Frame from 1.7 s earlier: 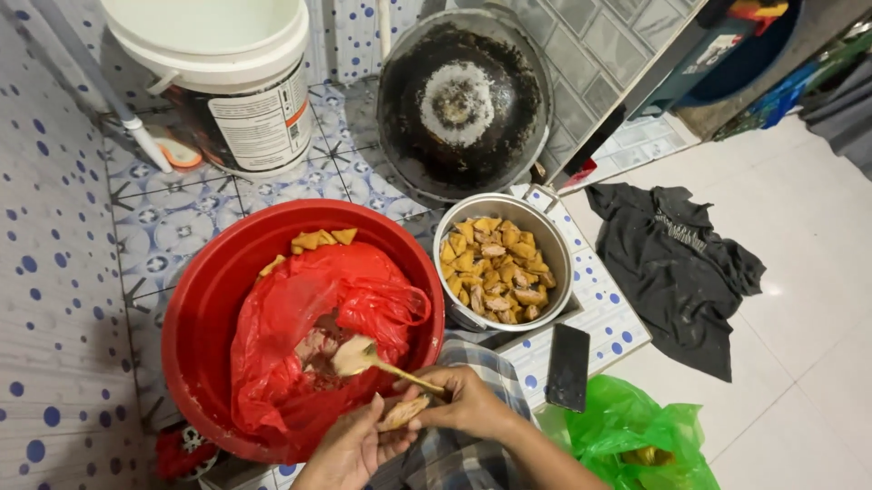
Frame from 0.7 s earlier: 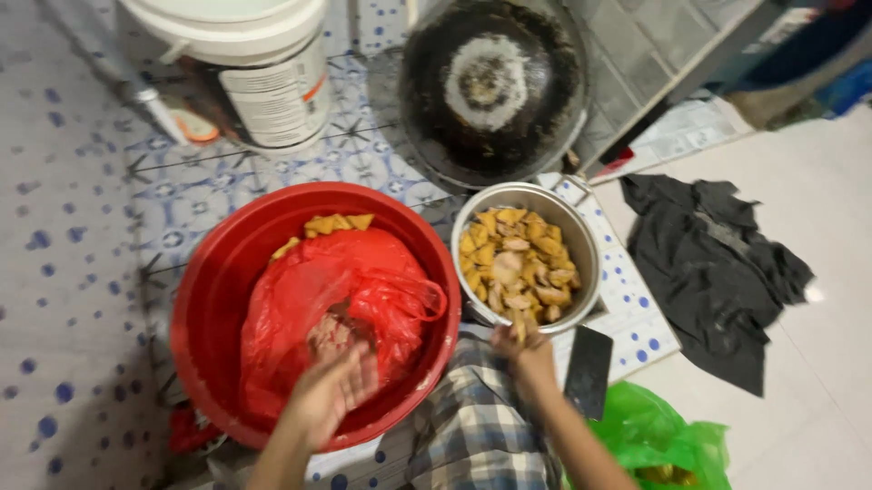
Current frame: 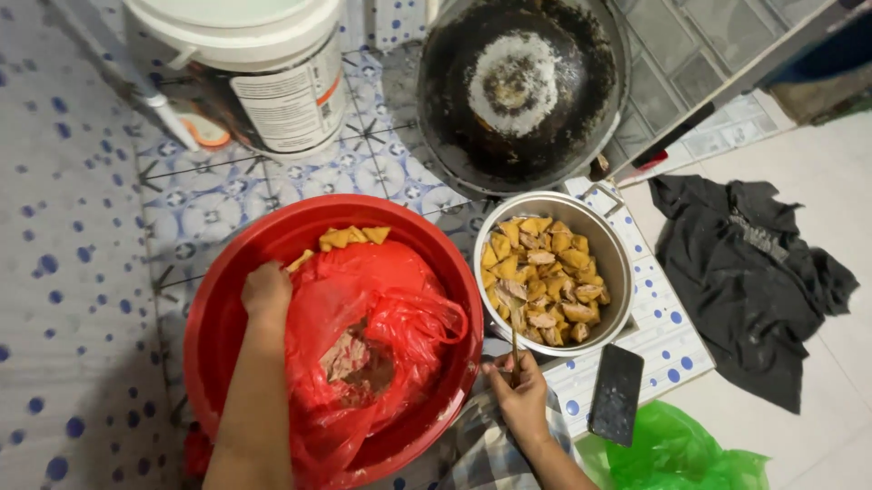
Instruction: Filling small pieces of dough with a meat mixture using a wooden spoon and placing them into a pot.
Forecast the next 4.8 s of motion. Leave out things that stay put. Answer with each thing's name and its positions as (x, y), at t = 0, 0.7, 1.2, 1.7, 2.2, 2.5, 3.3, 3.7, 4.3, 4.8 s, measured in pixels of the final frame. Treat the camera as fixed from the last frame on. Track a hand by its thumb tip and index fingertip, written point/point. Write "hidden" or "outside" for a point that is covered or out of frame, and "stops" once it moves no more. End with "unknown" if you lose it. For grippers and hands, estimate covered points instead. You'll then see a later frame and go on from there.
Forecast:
wooden spoon: (514, 327) (510, 325) (500, 330) (455, 355) (454, 327) (442, 310) (448, 331) (471, 347) (483, 399) (491, 404)
yellow dough piece: hidden hidden (381, 367) (451, 417) (439, 388) (420, 368) (434, 406) (456, 424) (454, 419) (459, 411)
left hand: (283, 271)/(281, 268) (273, 261)/(273, 259) (372, 376)/(367, 354) (445, 420)/(437, 393) (443, 406)/(434, 383) (417, 371)/(421, 360) (426, 394)/(435, 384) (444, 407)/(452, 401) (437, 398)/(449, 391) (435, 391)/(448, 384)
right hand: (488, 371)/(506, 372) (483, 367)/(501, 369) (481, 379)/(501, 381) (457, 410)/(457, 401) (466, 384)/(461, 372) (451, 364)/(444, 351) (462, 390)/(453, 378) (481, 404)/(474, 392) (516, 444)/(505, 417) (532, 452)/(515, 429)

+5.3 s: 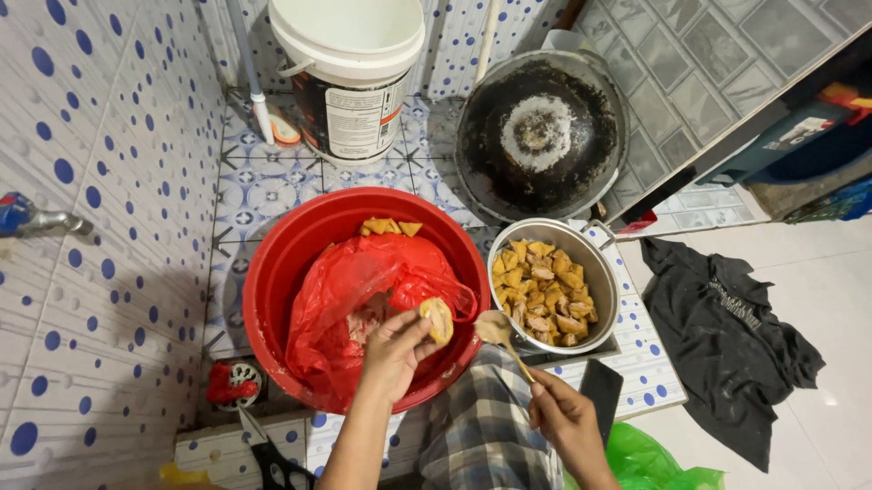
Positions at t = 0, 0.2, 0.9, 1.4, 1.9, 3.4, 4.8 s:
wooden spoon: (510, 348) (484, 353) hidden hidden (370, 334) (460, 325) (441, 347)
yellow dough piece: (436, 321) (442, 334) (336, 302) (339, 302) (336, 301) (370, 306) (405, 326)
left hand: (423, 324)/(425, 312) (432, 338)/(435, 320) (324, 302)/(321, 300) (326, 304)/(326, 303) (325, 302)/(325, 300) (352, 305)/(358, 302) (391, 327)/(393, 316)
right hand: (536, 388)/(524, 372) (521, 385)/(503, 375) (389, 349)/(389, 347) (367, 344)/(368, 344) (404, 330)/(402, 335) (489, 362)/(478, 350) (480, 376)/(465, 367)

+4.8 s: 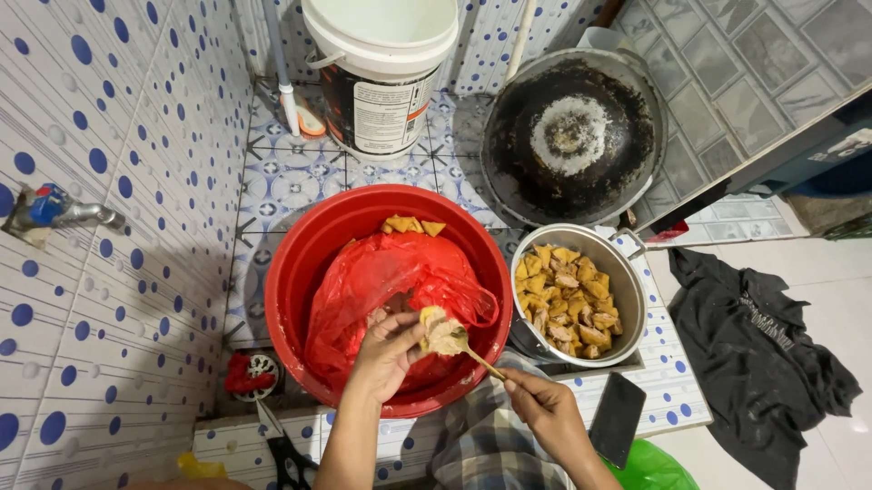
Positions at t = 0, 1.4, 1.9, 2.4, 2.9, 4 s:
wooden spoon: (470, 353) (470, 351) (497, 327) (483, 340) (552, 316) (530, 316)
yellow dough piece: (433, 328) (435, 336) (456, 355) (482, 384) hidden hidden
left hand: (419, 328)/(420, 317) (425, 342)/(423, 323) (440, 346)/(449, 341) (467, 370)/(477, 378) (450, 339)/(467, 342) (329, 250)/(327, 245)
right hand: (509, 386)/(494, 375) (506, 387)/(494, 373) (500, 389)/(499, 344) (494, 393)/(491, 361) (557, 349)/(559, 333) (504, 348)/(519, 349)

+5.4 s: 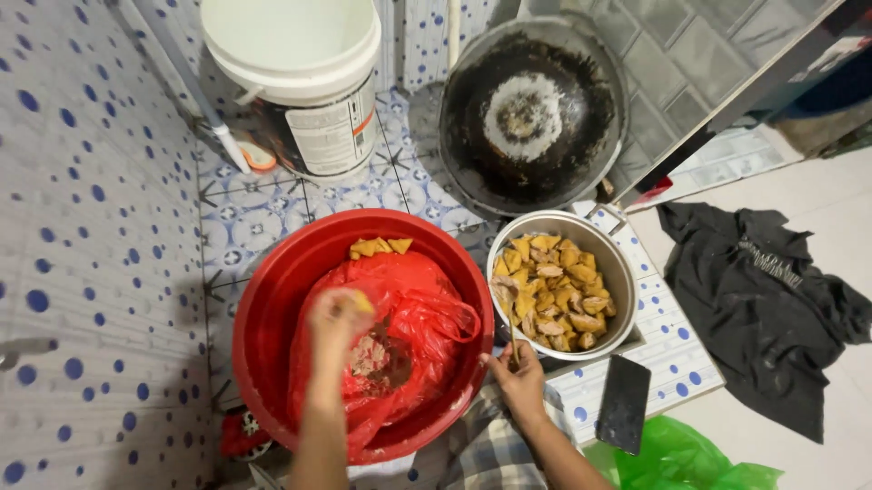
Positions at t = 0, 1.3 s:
wooden spoon: (511, 323) (468, 336)
yellow dough piece: (360, 301) (457, 377)
left hand: (353, 303)/(357, 294) (459, 392)/(460, 377)
right hand: (487, 358)/(503, 355) (468, 386)/(464, 373)

